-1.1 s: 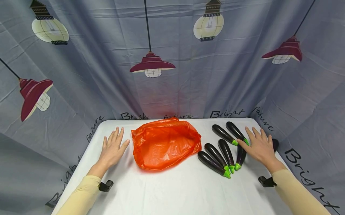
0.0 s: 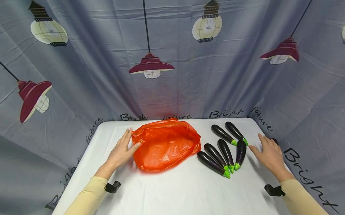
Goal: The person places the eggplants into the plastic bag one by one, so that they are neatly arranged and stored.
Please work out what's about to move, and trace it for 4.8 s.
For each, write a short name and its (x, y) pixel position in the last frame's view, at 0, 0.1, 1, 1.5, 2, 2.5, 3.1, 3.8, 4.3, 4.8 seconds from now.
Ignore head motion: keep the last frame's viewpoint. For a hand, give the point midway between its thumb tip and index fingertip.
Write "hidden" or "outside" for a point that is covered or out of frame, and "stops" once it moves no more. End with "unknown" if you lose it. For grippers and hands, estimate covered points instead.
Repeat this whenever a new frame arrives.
dark purple eggplant with green stem: (274, 142) (274, 142) (274, 142) (270, 149) (269, 148) (269, 148) (265, 148) stops
left hand: (138, 136) (139, 136) (147, 141) (143, 140) (143, 142) stops
right hand: (260, 139) (262, 140) (276, 146) (279, 151) (277, 151) (277, 151) (274, 150) (272, 148) stops

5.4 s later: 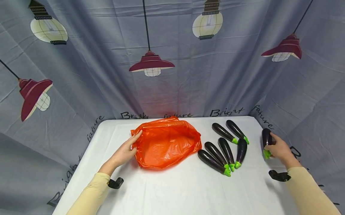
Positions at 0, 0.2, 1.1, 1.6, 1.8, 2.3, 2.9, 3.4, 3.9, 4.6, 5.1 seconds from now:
dark purple eggplant with green stem: (267, 142) (262, 135) (230, 124) (212, 124) (204, 126) (185, 137) (165, 142) (155, 141) (150, 143) (147, 145) (146, 148)
right hand: (274, 141) (269, 135) (236, 124) (219, 124) (211, 126) (192, 136) (170, 142) (159, 141) (153, 142) (150, 144) (148, 146)

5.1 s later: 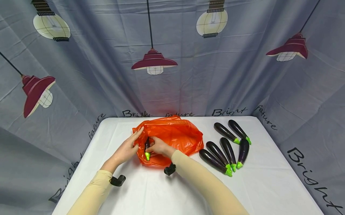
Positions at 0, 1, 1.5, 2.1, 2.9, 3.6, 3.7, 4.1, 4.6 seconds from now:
right hand: (149, 144) (152, 143) (158, 142) (168, 141) (191, 139) (229, 133) (233, 133) (245, 135) (250, 139)

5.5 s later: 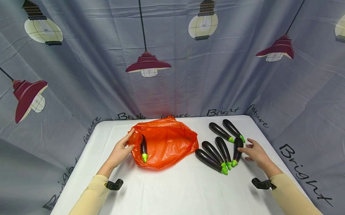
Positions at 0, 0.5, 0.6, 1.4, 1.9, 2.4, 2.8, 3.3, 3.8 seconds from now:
dark purple eggplant with green stem: (238, 150) (238, 150) (238, 150) (239, 150) (239, 151) (238, 151) (239, 151) (240, 149) (242, 142)

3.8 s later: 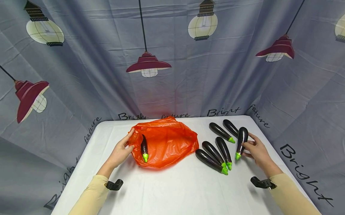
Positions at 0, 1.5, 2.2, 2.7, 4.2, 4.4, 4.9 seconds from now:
dark purple eggplant with green stem: (241, 142) (221, 134) (199, 135) (185, 138) (155, 144) (154, 143) (151, 141)
right hand: (250, 138) (230, 131) (206, 131) (190, 134) (159, 140) (157, 139) (154, 137)

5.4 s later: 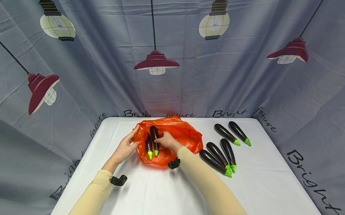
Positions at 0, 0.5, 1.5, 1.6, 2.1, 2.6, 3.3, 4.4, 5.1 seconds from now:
right hand: (158, 135) (158, 135) (157, 138) (157, 138) (160, 138) (162, 140) (179, 138) (227, 132) (235, 144)

